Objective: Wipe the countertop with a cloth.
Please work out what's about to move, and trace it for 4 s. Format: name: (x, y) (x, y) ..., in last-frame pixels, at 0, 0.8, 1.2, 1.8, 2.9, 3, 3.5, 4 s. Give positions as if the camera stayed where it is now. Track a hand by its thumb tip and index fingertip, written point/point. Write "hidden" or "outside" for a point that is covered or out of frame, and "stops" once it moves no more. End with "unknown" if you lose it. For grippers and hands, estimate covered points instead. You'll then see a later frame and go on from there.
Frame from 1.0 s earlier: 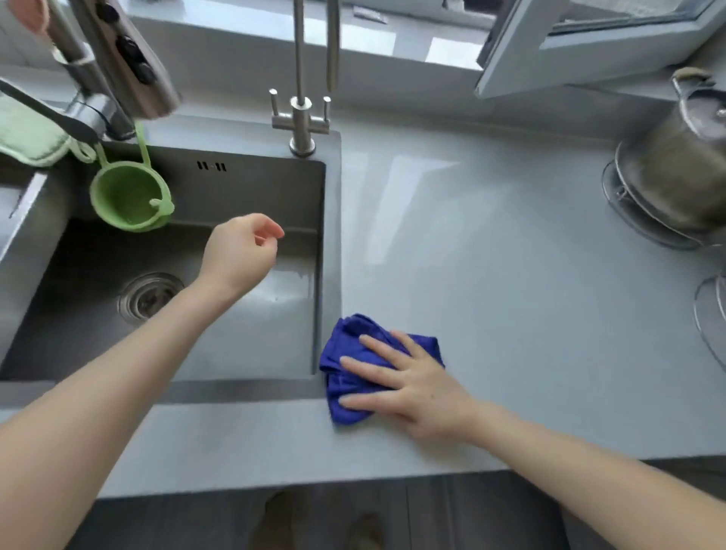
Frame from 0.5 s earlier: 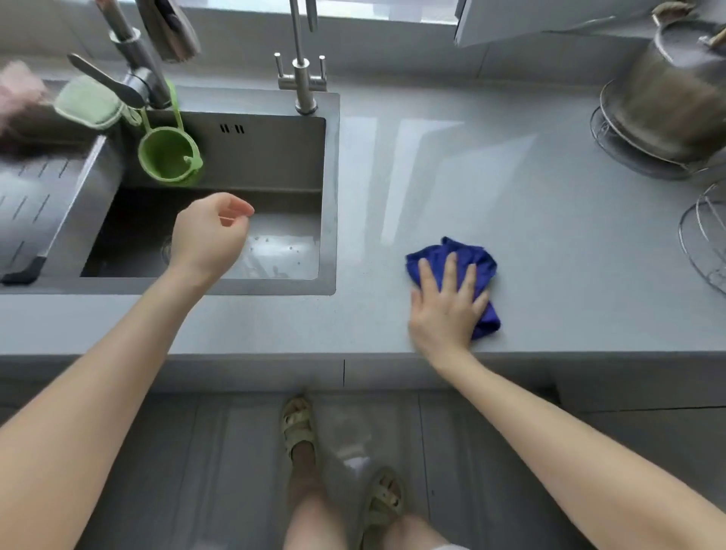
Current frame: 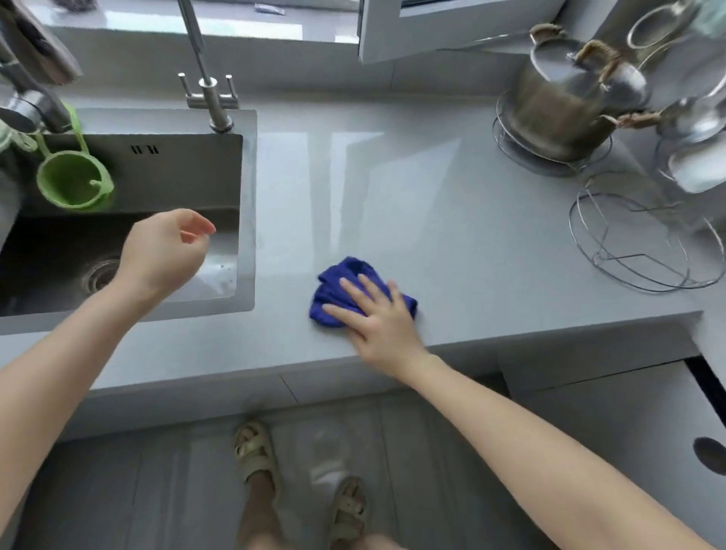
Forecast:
blue cloth: (357, 295) (398, 245) (284, 233) (290, 157) (425, 275) (338, 288) (406, 270) (297, 159)
left hand: (202, 232)/(213, 230) (244, 167)/(255, 168) (244, 136)/(254, 138) (262, 123)/(268, 119) (220, 214)/(224, 200) (193, 227)/(197, 212) (172, 217)/(182, 203) (226, 125)/(235, 118)
right hand: (352, 331)/(334, 314) (363, 255)/(373, 234) (267, 254)/(259, 234) (261, 177)/(259, 156) (390, 278)/(410, 261) (304, 297)/(322, 270) (385, 283)/(386, 259) (285, 170)/(274, 159)

